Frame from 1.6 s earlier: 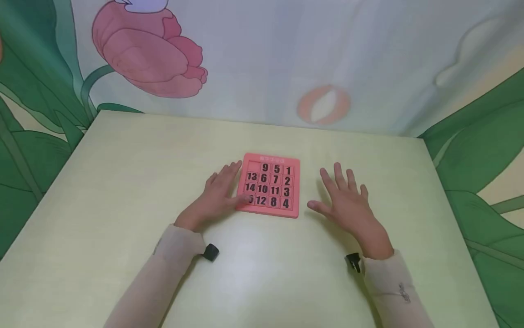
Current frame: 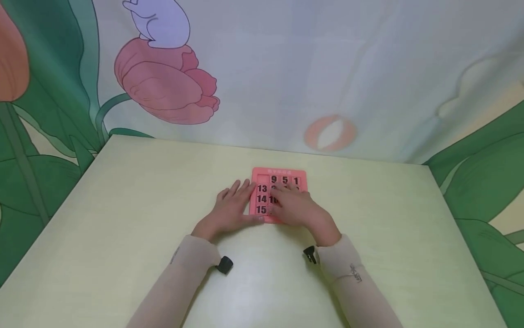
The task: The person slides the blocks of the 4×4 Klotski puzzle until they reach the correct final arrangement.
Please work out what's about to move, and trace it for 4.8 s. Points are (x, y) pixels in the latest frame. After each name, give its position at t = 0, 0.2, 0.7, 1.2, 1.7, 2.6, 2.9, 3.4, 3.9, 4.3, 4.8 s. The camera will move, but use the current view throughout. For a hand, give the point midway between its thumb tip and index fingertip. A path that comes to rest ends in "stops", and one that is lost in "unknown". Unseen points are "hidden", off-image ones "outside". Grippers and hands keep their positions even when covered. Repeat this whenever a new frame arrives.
pink tile number 13: (262, 189) (262, 187) (263, 179) stops
pink tile number 14: (261, 199) (261, 199) (262, 198) (262, 198) (262, 188) stops
pink tile number 8: hidden hidden hidden hidden hidden hidden hidden (285, 211) (274, 210) stops
pink tile number 4: (301, 214) (301, 214) (301, 214) (301, 214) (301, 214) (301, 214) (301, 214) (301, 214) (301, 214) (298, 208) (290, 209)
right hand: (270, 196) (259, 199) (258, 189) (258, 206) (260, 201) (275, 207) (266, 206) (263, 215) (254, 213) (266, 209) (260, 209)

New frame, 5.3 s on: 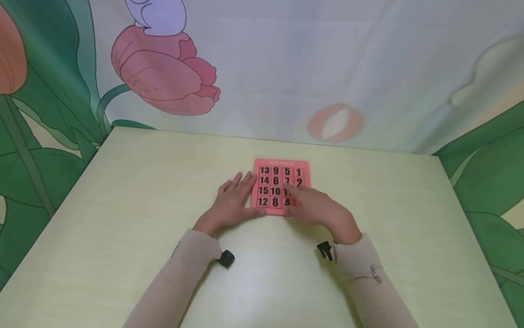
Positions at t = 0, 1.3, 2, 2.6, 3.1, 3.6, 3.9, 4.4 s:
pink tile number 2: (300, 182) (300, 193) (300, 192) (300, 192) (300, 192) (300, 192) hidden hidden
right hand: (282, 193) (286, 188) (289, 179) (290, 176) (286, 175) (294, 177) (286, 171) (278, 175)

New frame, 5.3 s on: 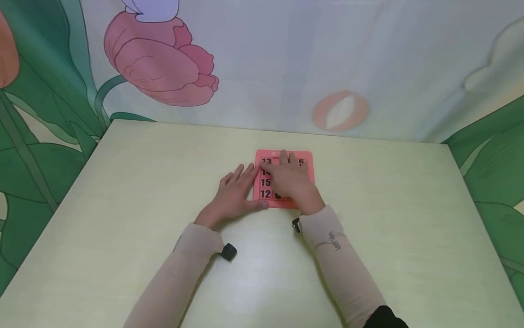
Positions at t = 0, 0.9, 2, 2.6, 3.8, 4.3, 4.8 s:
pink tile number 14: (266, 172) (266, 169) (265, 161) stops
pink tile number 15: (266, 182) (266, 182) (265, 172) stops
pink tile number 12: (265, 194) (265, 194) (265, 194) (265, 183) stops
pink tile number 8: (278, 195) (278, 195) (278, 195) (278, 195) (272, 193) (265, 193) (264, 193)
right hand: (267, 169) (270, 175) (271, 178) (269, 171) (276, 172) (275, 172) (285, 173)

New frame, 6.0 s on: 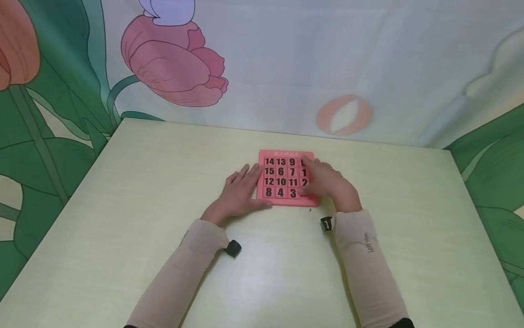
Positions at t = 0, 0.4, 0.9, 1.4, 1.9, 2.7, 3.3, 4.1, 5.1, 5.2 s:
pink tile number 2: (305, 182) (305, 182) (305, 183) (306, 194) stops
pink tile number 9: (292, 162) (292, 162) (292, 162) (292, 162) (292, 162) (292, 162) (295, 162) (304, 162) stops
right hand: (298, 172) (298, 172) (306, 181) (306, 181) (305, 177) (306, 172) (295, 170) (287, 164) (278, 164) (272, 166)

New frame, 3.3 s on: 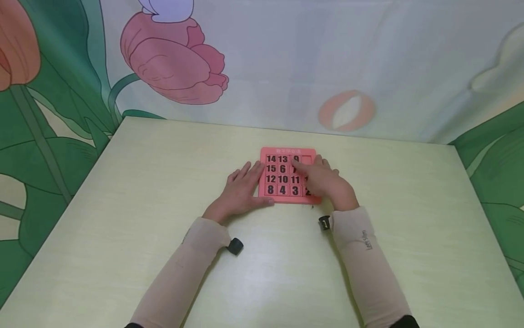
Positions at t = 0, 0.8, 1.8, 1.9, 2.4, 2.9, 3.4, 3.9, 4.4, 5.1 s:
pink tile number 14: (271, 159) (271, 159) (271, 159) (271, 159) (282, 159) stops
pink tile number 15: (271, 169) (271, 169) (271, 169) (271, 169) (271, 169) (272, 165) (271, 158) stops
pink tile number 12: (271, 179) (271, 179) (271, 179) (271, 179) (271, 179) (271, 179) (271, 179) (271, 173) (271, 168) (271, 168)
pink tile number 8: (270, 190) (270, 190) (270, 190) (270, 190) (270, 190) (270, 190) (270, 190) (270, 190) (271, 189) (271, 178)
right hand: (297, 167) (289, 161) (279, 161) (274, 163) (285, 166) (272, 172) (275, 177) (274, 181) (272, 173) (280, 167)

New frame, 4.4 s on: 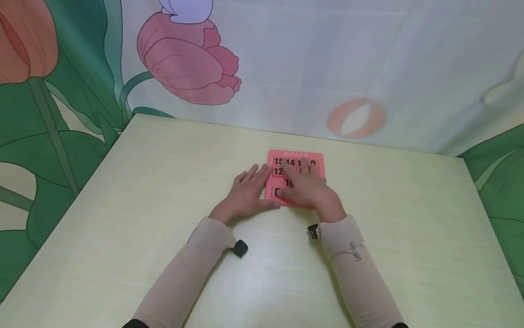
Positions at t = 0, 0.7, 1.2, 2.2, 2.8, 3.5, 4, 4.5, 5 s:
pink tile number 8: (278, 192) (278, 181) stops
pink tile number 4: (290, 194) (289, 194) (283, 192) (277, 192) stops
pink tile number 1: hidden hidden hidden hidden (314, 184) (315, 195) stops
right hand: (280, 176) (288, 170) (293, 174) (298, 173) (309, 173) (312, 176) (310, 182) (309, 179) (306, 170)

